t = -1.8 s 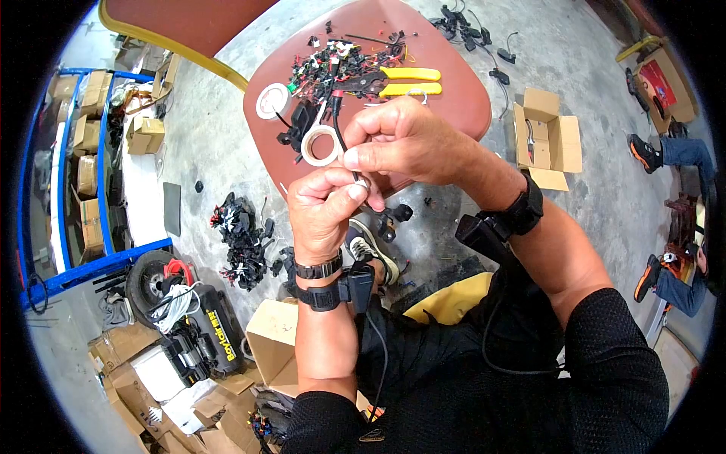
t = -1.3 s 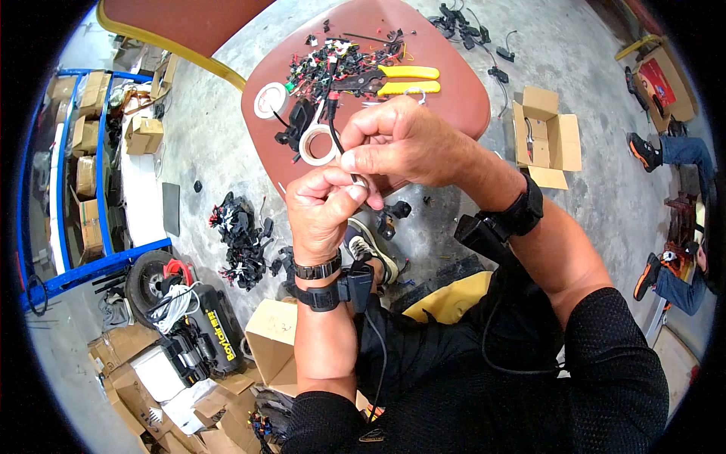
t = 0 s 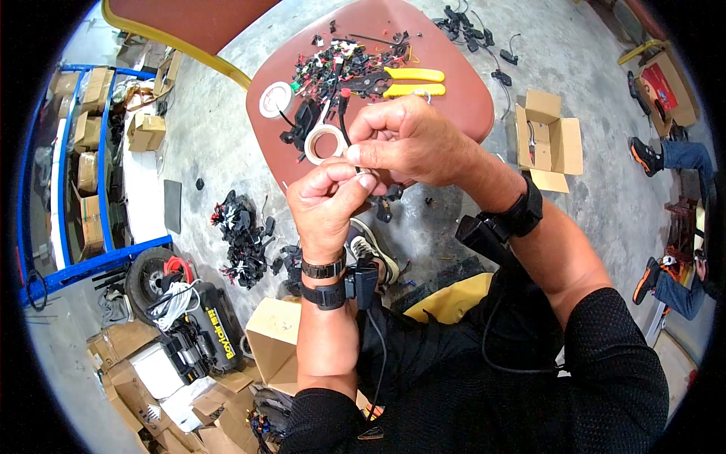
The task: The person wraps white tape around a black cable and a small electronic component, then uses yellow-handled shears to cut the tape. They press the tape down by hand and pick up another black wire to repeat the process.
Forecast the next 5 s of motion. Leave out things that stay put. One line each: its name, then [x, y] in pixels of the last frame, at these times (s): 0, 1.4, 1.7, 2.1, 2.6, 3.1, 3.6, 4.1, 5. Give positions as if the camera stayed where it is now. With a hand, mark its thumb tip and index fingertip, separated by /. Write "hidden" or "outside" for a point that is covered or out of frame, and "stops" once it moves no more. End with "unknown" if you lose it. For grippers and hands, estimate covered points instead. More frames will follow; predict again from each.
black cable with red connector and black switch component: [360, 171] [359, 158] [358, 159] [357, 160] [360, 163] [355, 164] [351, 156] [352, 144] [306, 159]
left hand: [367, 179]/[367, 174] [373, 169]/[369, 154] [368, 166]/[369, 150] [353, 162]/[371, 163] [366, 170]/[366, 167] [362, 171]/[357, 166] [356, 164]/[352, 157] [358, 164]/[343, 157] [305, 166]/[298, 136]
right hand: [354, 154]/[358, 160] [348, 137]/[356, 144] [347, 138]/[355, 148] [345, 146]/[351, 155] [344, 143]/[353, 153] [349, 158]/[356, 161] [349, 138]/[358, 146] [348, 156]/[365, 157] [343, 191]/[328, 163]

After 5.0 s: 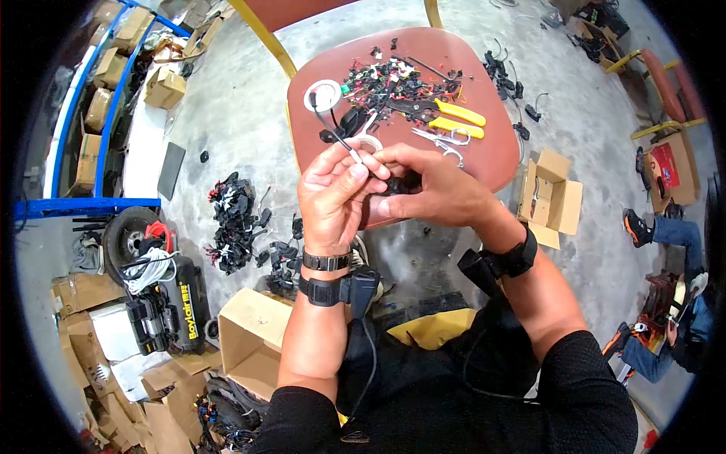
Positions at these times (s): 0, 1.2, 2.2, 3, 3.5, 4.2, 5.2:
black cable with red connector and black switch component: [360, 162] [376, 170] [398, 160] [378, 153] [382, 157] [421, 135] [423, 131]
left hand: [359, 169]/[359, 139] [361, 162]/[357, 147] [373, 158]/[370, 156] [346, 166]/[354, 163] [351, 163]/[360, 170] [394, 169]/[395, 164] [387, 162]/[389, 155]
right hand: [386, 202]/[376, 172] [392, 196]/[395, 192] [412, 155]/[407, 147] [400, 156]/[399, 155] [402, 154]/[392, 153] [443, 134]/[441, 123] [448, 122]/[443, 123]

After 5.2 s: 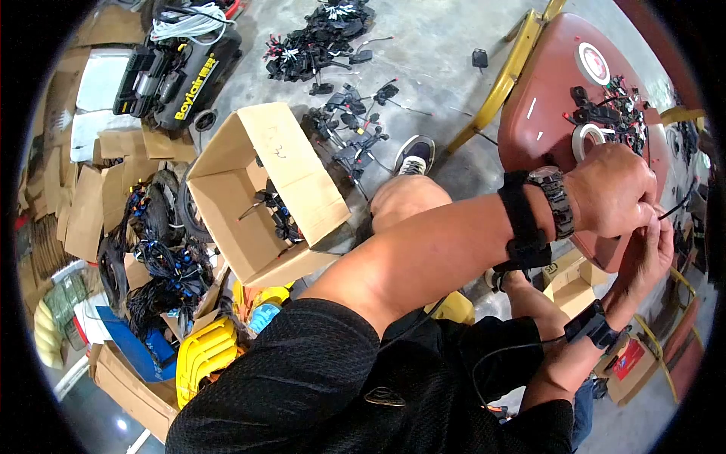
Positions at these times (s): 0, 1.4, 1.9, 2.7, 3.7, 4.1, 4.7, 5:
black cable with red connector and black switch component: [656, 219] [638, 212] [639, 223] [639, 237] [627, 203] [638, 222] [628, 197] [639, 188]
left hand: [648, 220]/[641, 208] [622, 217]/[620, 213] [634, 220]/[630, 222] [626, 229]/[625, 232] [626, 215]/[629, 210] [631, 227]/[633, 226] [626, 208]/[624, 199] [646, 198]/[639, 198]
right hand: [653, 223]/[650, 216] [655, 215]/[647, 210] [657, 225]/[648, 216] [675, 244]/[662, 226] [669, 230]/[653, 217] [668, 225]/[652, 217] [661, 221]/[648, 208] [616, 231]/[636, 199]

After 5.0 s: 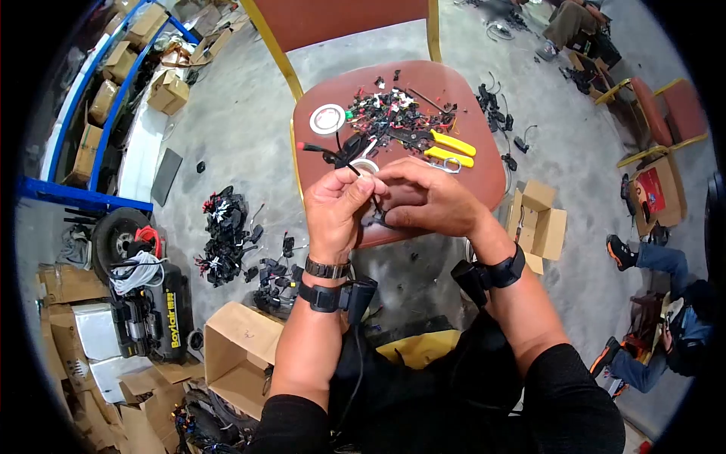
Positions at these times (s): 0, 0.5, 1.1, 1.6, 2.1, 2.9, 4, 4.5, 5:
black cable with red connector and black switch component: [364, 178] [357, 179] [360, 176] [362, 177] [350, 178] [366, 184] [370, 188] [368, 188] [347, 189]
left hand: [366, 180]/[371, 182] [353, 176]/[366, 171] [358, 180]/[366, 167] [362, 182]/[372, 176] [351, 181]/[357, 177] [370, 185]/[371, 179] [366, 186]/[374, 186] [367, 189]/[371, 187] [353, 191]/[350, 186]
right hand: [391, 215]/[379, 181] [381, 219]/[378, 200] [392, 201]/[395, 196] [391, 204]/[391, 207] [407, 184]/[403, 163] [382, 215]/[388, 200] [385, 214]/[390, 211] [380, 221]/[380, 210] [395, 186]/[387, 173]

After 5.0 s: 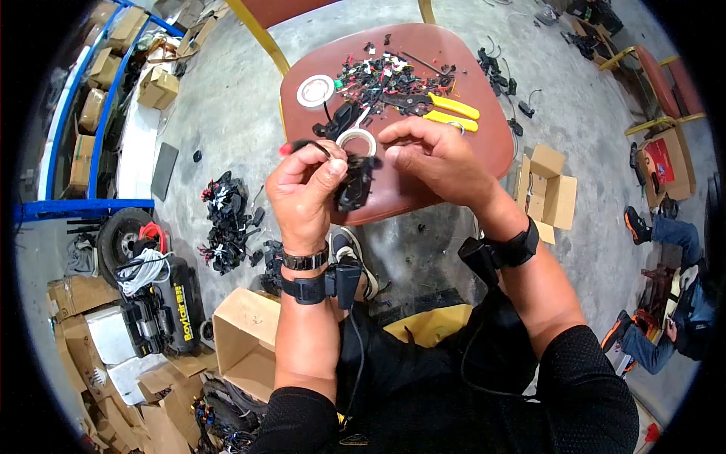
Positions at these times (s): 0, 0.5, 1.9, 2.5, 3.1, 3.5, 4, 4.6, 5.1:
black cable with red connector and black switch component: [335, 162] [327, 158] [394, 163] [367, 163] [353, 154] [343, 154] [339, 154] [349, 163] [378, 157]
left hand: [341, 164]/[338, 159] [329, 160]/[335, 158] [389, 172]/[392, 158] [369, 161]/[377, 159] [353, 153]/[354, 147] [335, 148]/[340, 145] [325, 151]/[319, 126] [346, 163]/[337, 134] [369, 157]/[366, 143]
right hand: [389, 155]/[380, 142] [398, 149]/[389, 142] [404, 132]/[403, 144] [417, 115]/[402, 119] [402, 144]/[396, 131] [377, 192]/[376, 166] [379, 178]/[380, 175] [391, 178]/[391, 184] [408, 159]/[409, 167]

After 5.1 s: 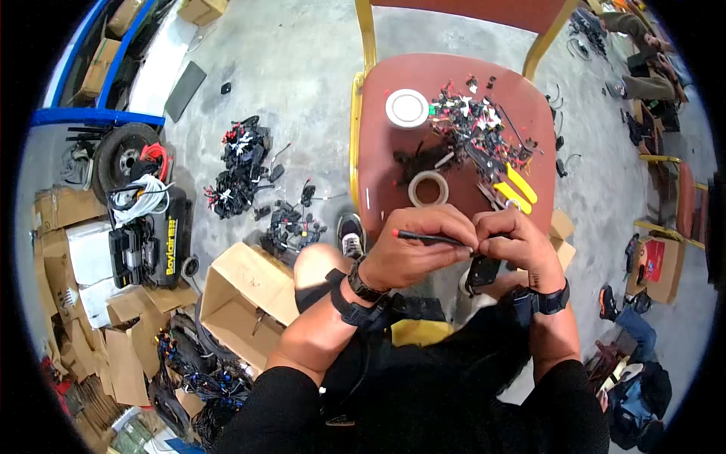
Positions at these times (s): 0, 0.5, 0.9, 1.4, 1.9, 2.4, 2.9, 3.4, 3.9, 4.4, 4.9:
black cable with red connector and black switch component: [467, 246] [400, 322] [395, 354] [379, 389] [403, 381] [430, 373] [434, 363] [436, 351] [432, 353] stops
left hand: [468, 257]/[472, 246] [395, 327]/[400, 314] [385, 355]/[388, 342] [372, 393]/[369, 387] [402, 386]/[404, 376] [429, 382]/[436, 375] [436, 373]/[438, 369] [437, 361]/[440, 357] stops
right hand: [485, 252]/[480, 253] [423, 336]/[420, 331] [419, 371]/[419, 360] [404, 396]/[402, 386] [418, 392]/[416, 386] [434, 382]/[429, 375] [433, 372]/[430, 363] [434, 365]/[431, 359] [438, 363]/[440, 357] [441, 366]/[451, 362] [441, 363]/[449, 360]

